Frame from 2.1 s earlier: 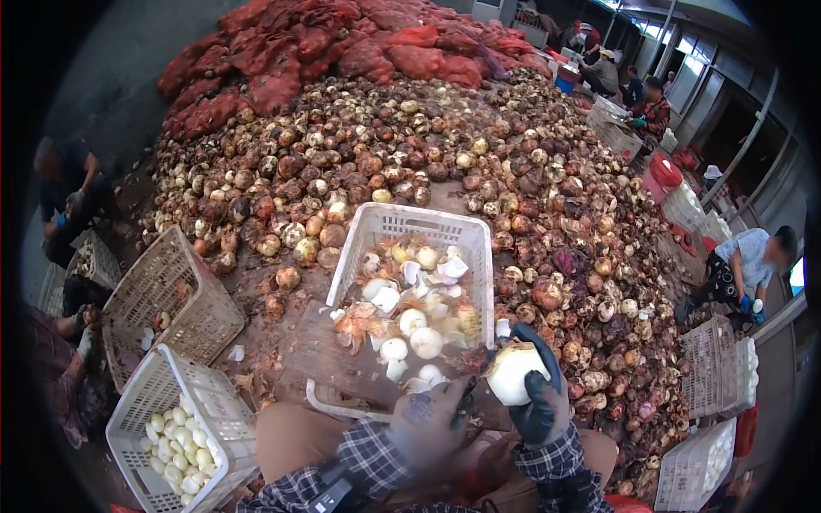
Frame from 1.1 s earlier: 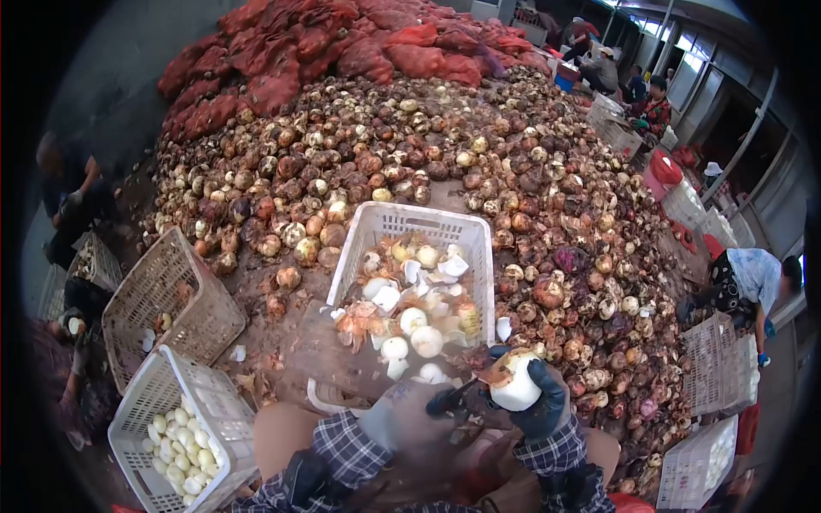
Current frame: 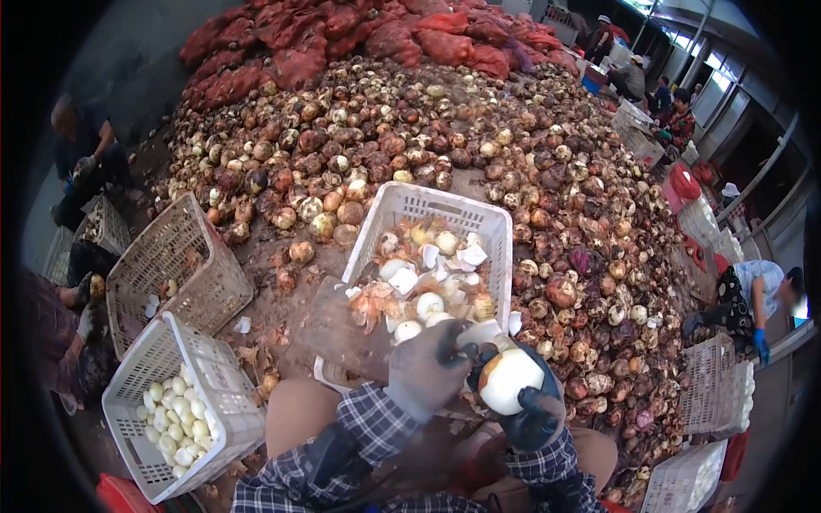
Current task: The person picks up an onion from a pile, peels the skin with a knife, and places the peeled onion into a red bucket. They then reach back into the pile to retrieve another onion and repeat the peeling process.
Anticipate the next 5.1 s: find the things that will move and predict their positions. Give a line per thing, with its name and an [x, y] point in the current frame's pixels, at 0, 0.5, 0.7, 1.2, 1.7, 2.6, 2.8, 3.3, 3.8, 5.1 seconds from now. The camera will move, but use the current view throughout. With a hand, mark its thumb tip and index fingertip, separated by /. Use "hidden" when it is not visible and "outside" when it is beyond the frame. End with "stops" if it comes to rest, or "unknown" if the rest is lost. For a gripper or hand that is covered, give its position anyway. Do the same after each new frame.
small dark-bladed knife: [457, 349] [484, 367] [484, 365] [454, 325] [412, 290] [412, 321] [409, 330] [428, 326] [415, 333] [421, 334]
white onion: [511, 381] [515, 378] [516, 380] [493, 369] [524, 378] outside hidden hidden hidden hidden
left hand: [470, 354]/[460, 331] [483, 395]/[488, 349] [481, 386]/[483, 344] [472, 352]/[467, 333] [443, 316]/[426, 283] [428, 329]/[424, 330] [425, 329]/[419, 334] [440, 341]/[439, 340] [435, 348]/[422, 345] [433, 354]/[427, 347]
right hand: [524, 395]/[510, 345] [517, 394]/[519, 343] [516, 398]/[518, 342] [494, 377]/[509, 348] [558, 370]/[513, 339] outside [691, 508]/[691, 498] [616, 303]/[610, 303] [492, 311]/[504, 297] [480, 346]/[485, 324]

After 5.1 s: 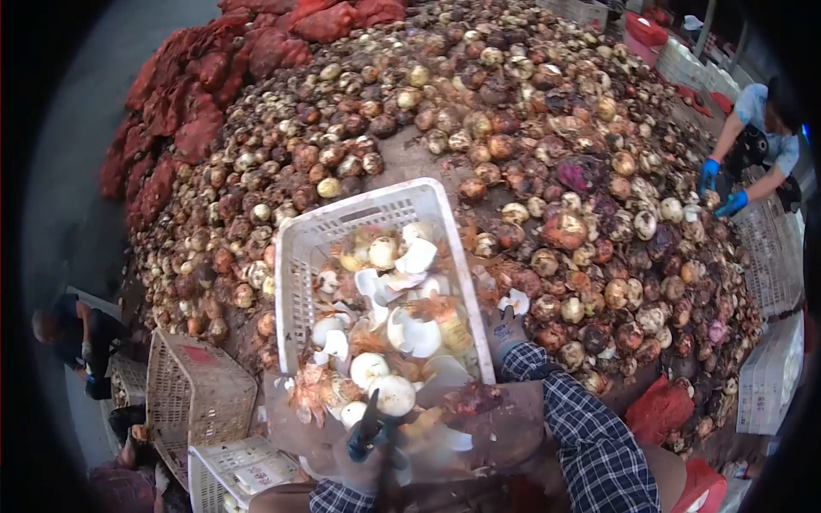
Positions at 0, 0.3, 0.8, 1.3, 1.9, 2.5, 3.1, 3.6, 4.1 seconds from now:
small dark-bladed knife: [371, 414] [379, 418] [383, 417] [371, 416] [368, 419] [364, 422] [353, 422] [343, 419] [359, 414]
round brown onion: hidden hidden hidden [506, 307] [488, 290] stops
large reddish-orange onion: [564, 230] [564, 230] [564, 230] [564, 230] [564, 230] [556, 231] [539, 228] stops
left hand: [390, 436]/[389, 421] [392, 438]/[386, 417] [392, 439]/[381, 415] [392, 436]/[389, 414] [388, 433]/[384, 418] [392, 428]/[375, 407] [388, 432]/[357, 398] [382, 429]/[350, 399] [378, 426]/[372, 403]
right hand: [488, 346]/[485, 316] [493, 331]/[500, 308] [488, 340]/[493, 312] [510, 306]/[514, 297] [547, 281]/[549, 282] [556, 240]/[570, 213] [552, 354]/[560, 325] [605, 315]/[606, 314] [586, 387]/[596, 370]

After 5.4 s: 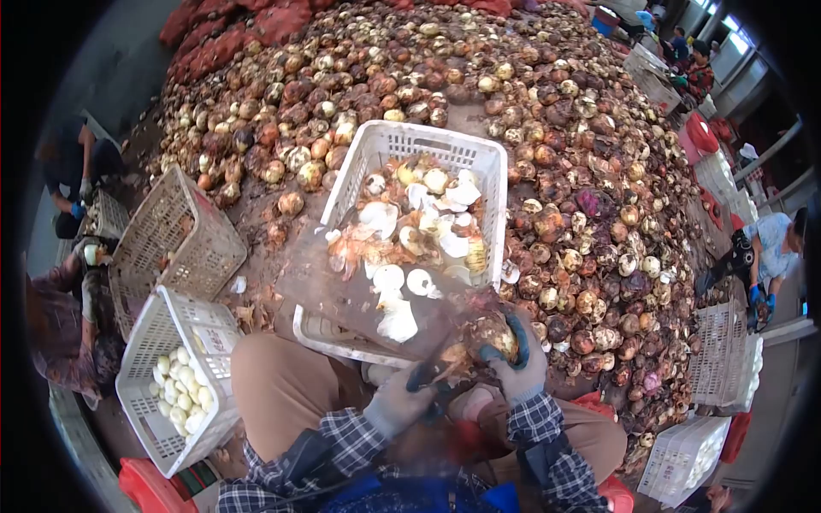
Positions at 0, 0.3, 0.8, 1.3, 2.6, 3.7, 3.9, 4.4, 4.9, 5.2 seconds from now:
small dark-bladed knife: [434, 355] [415, 349] [432, 340] [444, 356] [460, 361] [455, 352] [443, 350] [412, 337] [430, 318] [415, 317]
large dirty yellow-brown onion: [494, 340] [482, 348] [476, 339] [476, 341] [477, 342] [479, 342] [492, 335] [460, 350] [450, 338] [456, 327]
left hand: [438, 386]/[442, 368] [426, 374]/[420, 346] [433, 365]/[426, 342] [435, 371]/[434, 351] [450, 391]/[443, 356] [446, 375]/[434, 360] [431, 382]/[418, 366] [407, 358]/[390, 342] [439, 330]/[427, 311] [414, 341]/[399, 297]
right hand: [486, 358]/[509, 317] [476, 371]/[505, 324] [472, 364]/[497, 312] [464, 370]/[500, 320] [463, 370]/[509, 328] [469, 366]/[509, 324] [487, 348]/[515, 319] [457, 350]/[476, 314] [452, 360]/[468, 304] [459, 349]/[484, 298]

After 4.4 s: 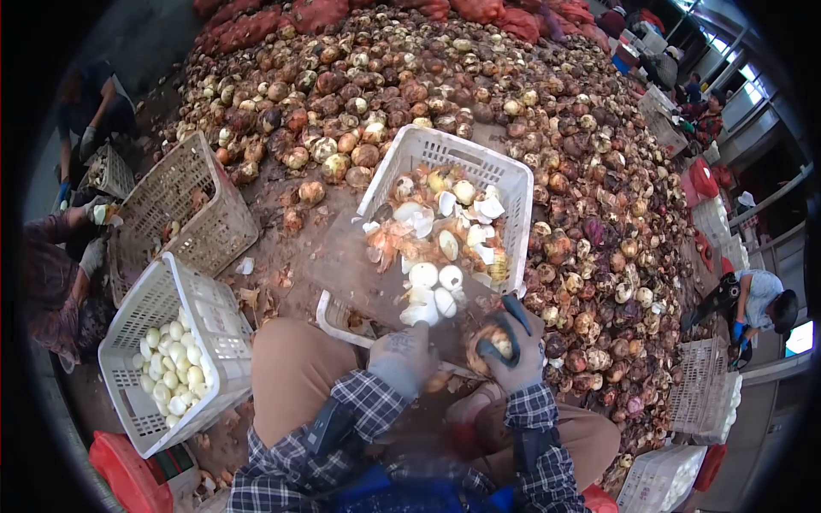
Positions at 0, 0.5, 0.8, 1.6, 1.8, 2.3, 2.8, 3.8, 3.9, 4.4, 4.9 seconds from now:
small dark-bladed knife: [443, 333] [463, 316] [455, 313] [463, 348] [462, 344] [458, 338] [470, 313] [523, 336] [525, 333] [519, 344] [527, 337]
large dirty yellow-brown onion: [494, 346] [486, 336] [490, 326] [491, 330] [489, 330] [488, 333] [566, 318] [571, 309] [574, 307] [593, 297] [581, 298]
left hand: [437, 353]/[419, 336] [471, 328]/[459, 309] [452, 335]/[442, 292] [462, 366]/[450, 349] [461, 364]/[449, 346] [450, 370]/[440, 353] [473, 339]/[467, 325] [510, 370]/[512, 341] [507, 370]/[511, 338] [500, 384]/[505, 350] [503, 378]/[510, 323]
right hand: [486, 348]/[506, 316] [477, 358]/[500, 306] [485, 348]/[513, 303] [485, 353]/[513, 308] [484, 351]/[512, 308] [483, 351]/[510, 308] [610, 312]/[561, 280] [570, 344]/[571, 263] [570, 345]/[573, 262] [618, 318]/[595, 250] [603, 318]/[578, 255]

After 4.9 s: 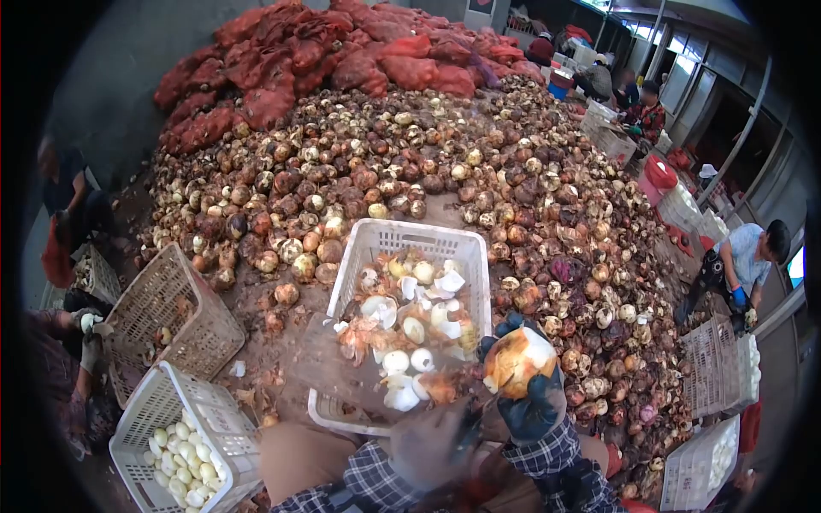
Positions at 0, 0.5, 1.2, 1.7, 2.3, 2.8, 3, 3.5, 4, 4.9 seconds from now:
small dark-bladed knife: [485, 403] [474, 393] [465, 384] [469, 396] [469, 402] [460, 386] [454, 389] [443, 364] [485, 394] [409, 345]
large dirty yellow-brown onion: [521, 363] [526, 361] [519, 359] [522, 357] [523, 355] [510, 360] [502, 358] [497, 365] [510, 359] [473, 382]
left hand: [472, 441]/[465, 395] [462, 432]/[453, 384] [463, 422]/[460, 396] [473, 433]/[466, 396] [469, 427]/[459, 379] [455, 414]/[454, 372] [453, 417]/[449, 375] [439, 402]/[436, 373] [460, 423]/[455, 383] [443, 368]/[431, 346]
right hand: [538, 379]/[517, 322] [521, 389]/[532, 323] [523, 385]/[523, 324] [543, 369]/[523, 325] [542, 365]/[529, 330] [530, 370]/[518, 329] [524, 356]/[500, 332] [524, 360]/[498, 340] [539, 355]/[512, 338] [497, 380]/[471, 358]

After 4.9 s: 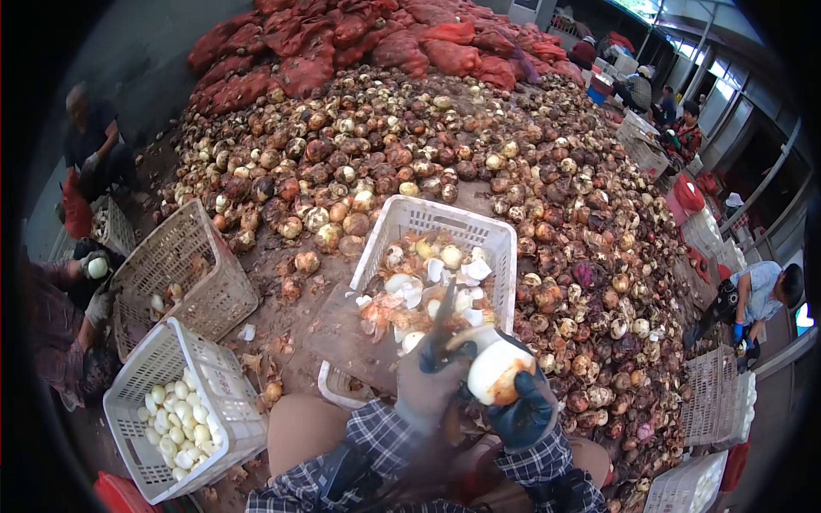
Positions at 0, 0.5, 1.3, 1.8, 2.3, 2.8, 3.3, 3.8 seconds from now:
small dark-bladed knife: [440, 327] [421, 318] [422, 323] [509, 391] [482, 373] [471, 369] [496, 383] [498, 382]
large dirty yellow-brown onion: [502, 373] [517, 366] [506, 372] [545, 365] [532, 362] [526, 365] [537, 354] [542, 354]
left hand: [473, 355]/[462, 331] [449, 343]/[444, 332] [466, 363]/[450, 333] [474, 414]/[494, 368] [472, 404]/[481, 359] [462, 397]/[471, 380] [482, 416]/[483, 374] [487, 420]/[487, 373]
right hand: [527, 373]/[501, 348] [542, 376]/[512, 342] [518, 383]/[509, 341] [553, 386]/[549, 325] [533, 382]/[543, 326] [544, 375]/[525, 336] [564, 357]/[542, 332] [560, 360]/[548, 332]

